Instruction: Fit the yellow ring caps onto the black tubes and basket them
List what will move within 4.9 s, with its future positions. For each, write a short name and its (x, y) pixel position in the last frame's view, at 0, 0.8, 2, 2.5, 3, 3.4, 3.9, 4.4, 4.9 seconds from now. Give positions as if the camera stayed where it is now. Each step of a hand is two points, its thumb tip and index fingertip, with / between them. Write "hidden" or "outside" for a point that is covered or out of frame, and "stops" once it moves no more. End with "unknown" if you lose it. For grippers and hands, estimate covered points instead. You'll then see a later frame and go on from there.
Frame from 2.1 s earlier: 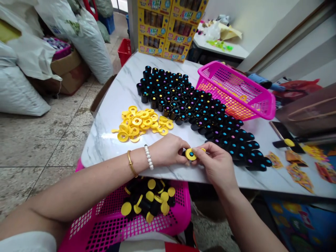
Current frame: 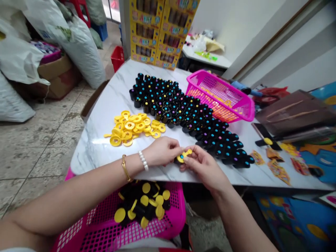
black tube: (178, 160) (177, 159) (171, 207) stops
yellow ring cap: (182, 157) (182, 159) (171, 215) stops
yellow ring cap: (156, 134) (156, 134) (174, 145) (201, 161) (212, 168) (197, 160) (195, 162) (198, 165) (198, 164)
left hand: (186, 150)/(178, 158) (182, 168)/(182, 166) (175, 148)/(175, 150) (197, 152)/(192, 149) (194, 162)/(195, 155) (192, 168)/(193, 160) (195, 166)/(192, 160) (201, 159)/(193, 164) (198, 172)/(198, 164)
right hand: (182, 159)/(185, 153) (182, 156)/(184, 155) (193, 169)/(190, 165) (202, 163)/(198, 163) (216, 168)/(213, 161) (200, 157)/(200, 160) (201, 157)/(201, 162) (200, 156)/(202, 161) (211, 164)/(207, 159)

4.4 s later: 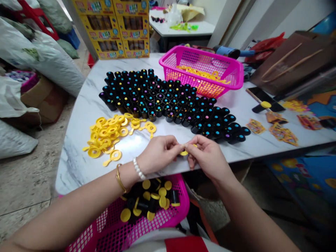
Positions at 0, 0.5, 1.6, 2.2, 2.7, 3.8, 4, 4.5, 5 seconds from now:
black tube: hidden hidden hidden hidden (196, 135) (203, 133) (201, 134) (195, 142) (191, 142)
yellow ring cap: hidden hidden (172, 149) (182, 162) (217, 157) (211, 157) (212, 159) (207, 162) (198, 140)
left hand: (185, 145)/(179, 152) (186, 159)/(185, 151) (162, 155)/(164, 156) (179, 141)/(184, 139) (201, 141)/(200, 134) (201, 140)/(198, 139) (202, 140)/(197, 139) (199, 147)/(195, 140) (193, 148)/(195, 142)
right hand: (184, 142)/(188, 147) (196, 148)/(193, 143) (185, 167)/(177, 159) (181, 161)/(180, 154) (212, 158)/(208, 143) (209, 150)/(205, 138) (208, 150)/(204, 138) (208, 155)/(198, 149) (199, 136)/(194, 134)

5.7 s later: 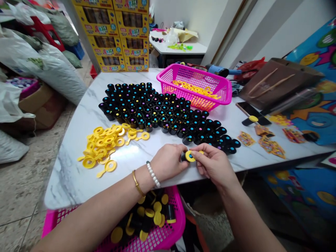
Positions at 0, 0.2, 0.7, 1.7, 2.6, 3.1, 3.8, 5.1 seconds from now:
black tube: (185, 156) (185, 156) (189, 157) (183, 169) hidden hidden hidden hidden
yellow ring cap: (191, 156) (190, 156) (191, 158) (189, 171) hidden hidden hidden hidden
black tube: hidden hidden hidden hidden (197, 141) (191, 139) (175, 156) (170, 161)
yellow ring cap: hidden hidden hidden hidden (183, 171) (197, 169) (186, 157) (177, 158)
left hand: (186, 161)/(188, 157) (185, 162)/(188, 157) (191, 152)/(187, 158) (184, 178)/(185, 169) (186, 161)/(179, 163) (196, 144)/(183, 141) (178, 162)/(175, 156) (175, 168)/(174, 162)
right hand: (190, 150)/(191, 152) (190, 151)/(192, 152) (191, 151)/(196, 154) (189, 171)/(186, 162) (183, 176)/(175, 172) (204, 168)/(195, 163) (190, 154)/(188, 154) (180, 153)/(181, 153)

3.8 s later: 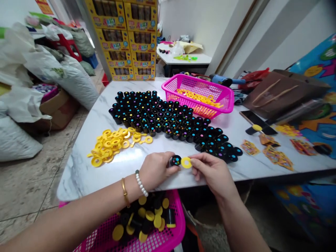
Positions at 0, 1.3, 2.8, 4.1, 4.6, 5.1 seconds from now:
black tube: (176, 161) (171, 165) (171, 167) (169, 168) (168, 172) hidden
yellow ring cap: (186, 162) (178, 163) (174, 164) (175, 166) (175, 169) hidden
left hand: (179, 166)/(176, 161) (175, 173)/(175, 166) (178, 166)/(174, 166) (176, 174)/(175, 170) (176, 177)/(174, 168) (138, 153)/(142, 146)
right hand: (190, 160)/(188, 160) (181, 158)/(181, 158) (174, 162)/(178, 163) (180, 161)/(178, 157) (169, 174)/(169, 161) (150, 195)/(150, 187)

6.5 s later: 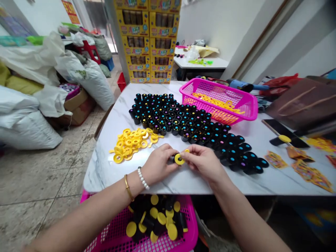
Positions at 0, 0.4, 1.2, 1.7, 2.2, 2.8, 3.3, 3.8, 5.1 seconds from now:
left hand: (181, 164)/(182, 158) (180, 164)/(178, 163) (179, 165)/(177, 163) (182, 162)/(181, 160) (178, 165)/(178, 158) (179, 156)/(178, 167) (180, 169)/(180, 166) (180, 169)/(181, 168) (159, 159)/(159, 151)
right hand: (180, 154)/(184, 157) (178, 151)/(184, 156) (178, 153)/(185, 157) (180, 153)/(186, 159) (179, 156)/(186, 163) (180, 154)/(185, 162) (188, 156)/(185, 162) (186, 155)/(178, 155) (173, 226)/(170, 212)

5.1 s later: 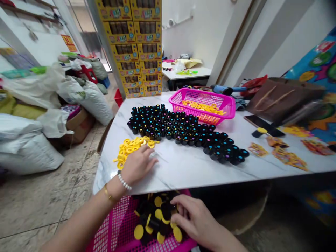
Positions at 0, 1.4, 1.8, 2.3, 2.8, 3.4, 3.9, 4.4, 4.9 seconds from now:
black tube: hidden (179, 140) (183, 162) (180, 163) (181, 163) (184, 163) (182, 164) (181, 167) (179, 194)
yellow ring cap: hidden (188, 185) (191, 167) (184, 161) (184, 161) (185, 162) (185, 163) (185, 167) (185, 194)
left hand: (157, 161)/(156, 154) (182, 144)/(178, 138) (184, 168)/(183, 161) (185, 167)/(181, 164) (185, 167)/(180, 165) (186, 159)/(185, 162) (187, 169)/(187, 164) (190, 172)/(183, 166) (170, 185)/(169, 174)
right hand: (174, 217)/(171, 206) (190, 191)/(191, 188) (192, 164)/(192, 160) (183, 157)/(189, 158) (182, 155)/(188, 158) (185, 155)/(189, 157) (185, 154)/(188, 158) (179, 158)/(184, 162) (178, 201)/(182, 194)

